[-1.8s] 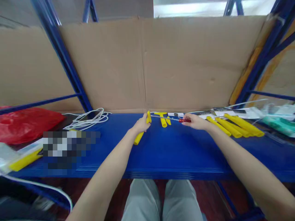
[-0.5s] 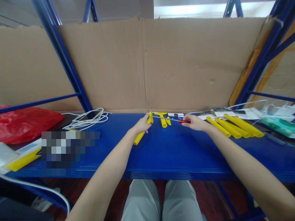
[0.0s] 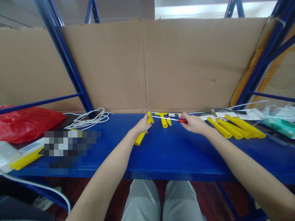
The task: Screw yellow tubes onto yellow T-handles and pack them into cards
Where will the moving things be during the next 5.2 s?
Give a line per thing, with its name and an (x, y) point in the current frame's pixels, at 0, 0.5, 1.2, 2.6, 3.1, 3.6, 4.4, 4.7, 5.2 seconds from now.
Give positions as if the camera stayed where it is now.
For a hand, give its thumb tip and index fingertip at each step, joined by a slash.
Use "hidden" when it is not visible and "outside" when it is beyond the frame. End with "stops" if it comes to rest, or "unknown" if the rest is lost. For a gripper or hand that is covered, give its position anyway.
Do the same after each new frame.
red-handled screwdriver: (179, 120) (179, 123) (178, 124) stops
right hand: (182, 122)/(180, 119) (179, 124)/(180, 124) (177, 125)/(179, 124) (178, 126)/(182, 129) (177, 124)/(182, 129) (177, 127)/(182, 131) (177, 129)/(182, 128) (177, 125)/(182, 131) (176, 126)/(183, 131)

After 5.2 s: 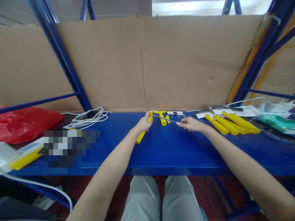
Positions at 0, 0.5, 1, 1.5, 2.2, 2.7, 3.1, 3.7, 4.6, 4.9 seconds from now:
right hand: (175, 123)/(181, 128) (176, 127)/(181, 125) (177, 123)/(182, 126) (178, 123)/(182, 126) (178, 124)/(182, 126) (178, 124)/(184, 122) (179, 125)/(184, 123) (179, 125)/(184, 123) (180, 124)/(183, 124) (179, 123)/(183, 126)

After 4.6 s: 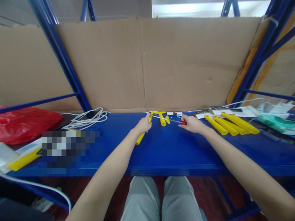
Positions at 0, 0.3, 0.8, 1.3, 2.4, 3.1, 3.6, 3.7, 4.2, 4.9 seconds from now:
red-handled screwdriver: (179, 122) (179, 122) (179, 123) (179, 123) (177, 129) (176, 125) stops
small silver screw: hidden hidden hidden hidden hidden hidden hidden hidden (160, 115) (180, 115)
left hand: (151, 123)/(151, 116) (151, 123)/(151, 116) (151, 123)/(151, 116) (151, 123)/(152, 116) (151, 123)/(151, 116) (153, 122)/(155, 116) (154, 123)/(156, 115) (155, 123)/(157, 115) (156, 124)/(158, 115) (152, 122)/(152, 114)
right hand: (179, 125)/(182, 124) (178, 124)/(182, 127) (178, 123)/(182, 127) (178, 125)/(181, 127) (178, 130)/(177, 130) (155, 117)/(155, 118) (157, 116)/(157, 118) (158, 115)/(158, 117) (159, 116)/(160, 117) (180, 113)/(179, 115)

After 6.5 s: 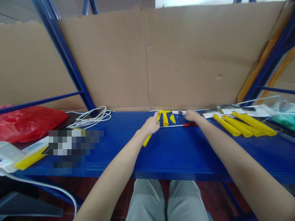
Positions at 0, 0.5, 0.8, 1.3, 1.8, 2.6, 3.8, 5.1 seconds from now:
yellow T-handle: (152, 129) (154, 128) (169, 120) (180, 119) (172, 120) (153, 119) (155, 122) (154, 122)
left hand: (159, 122)/(159, 113) (163, 121)/(161, 112) (176, 114)/(178, 113) (185, 112)/(190, 114) (182, 115)/(185, 114) (157, 109)/(156, 105) (158, 113)/(156, 108) (162, 122)/(169, 116)
right hand: (187, 117)/(186, 117) (192, 114)/(189, 114) (191, 110)/(188, 111) (187, 112)/(186, 110) (184, 113)/(184, 112) (194, 114)/(195, 112) (193, 118)/(191, 118) (191, 119)/(193, 119)

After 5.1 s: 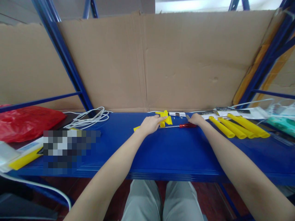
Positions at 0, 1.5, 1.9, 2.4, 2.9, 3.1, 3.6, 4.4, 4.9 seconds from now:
yellow T-handle: (151, 123) (154, 122) (148, 122) (148, 122) (148, 122) (148, 122) (148, 122) (145, 125) (148, 123)
small yellow clamp plate: (165, 115) (171, 120) (171, 111) (171, 119) (170, 119) (170, 119) (170, 119) stops
left hand: (159, 123)/(166, 118) (162, 122)/(169, 119) (155, 118)/(159, 113) (155, 118)/(158, 112) (155, 118)/(158, 112) (155, 118)/(158, 112) (155, 118)/(158, 112) (152, 123)/(156, 118) (155, 122)/(159, 116)
right hand: (188, 120)/(190, 121) (174, 115)/(170, 115) (175, 116)/(175, 118) (173, 118)/(174, 123) (171, 119)/(173, 123) (167, 121)/(172, 124) (167, 123)/(170, 124) (168, 123)/(167, 122) (165, 115)/(164, 119)

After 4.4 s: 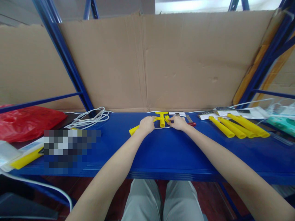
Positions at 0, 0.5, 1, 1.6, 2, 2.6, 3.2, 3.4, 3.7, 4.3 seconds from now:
yellow T-handle: (145, 125) (149, 123) (167, 114) (153, 117) (157, 119) stops
left hand: (153, 123)/(156, 117) (155, 122)/(159, 116) (160, 122)/(163, 114) (154, 119)/(153, 115) (159, 122)/(155, 117) (159, 122)/(157, 118) (157, 121)/(156, 116) stops
right hand: (168, 122)/(167, 122) (165, 115)/(164, 119) (179, 106)/(179, 109) (182, 106)/(184, 109) (183, 107)/(183, 109) (185, 106)/(185, 108) (212, 116)/(218, 113) (217, 107)/(224, 108) (223, 111)/(229, 113) (226, 114)/(228, 111)

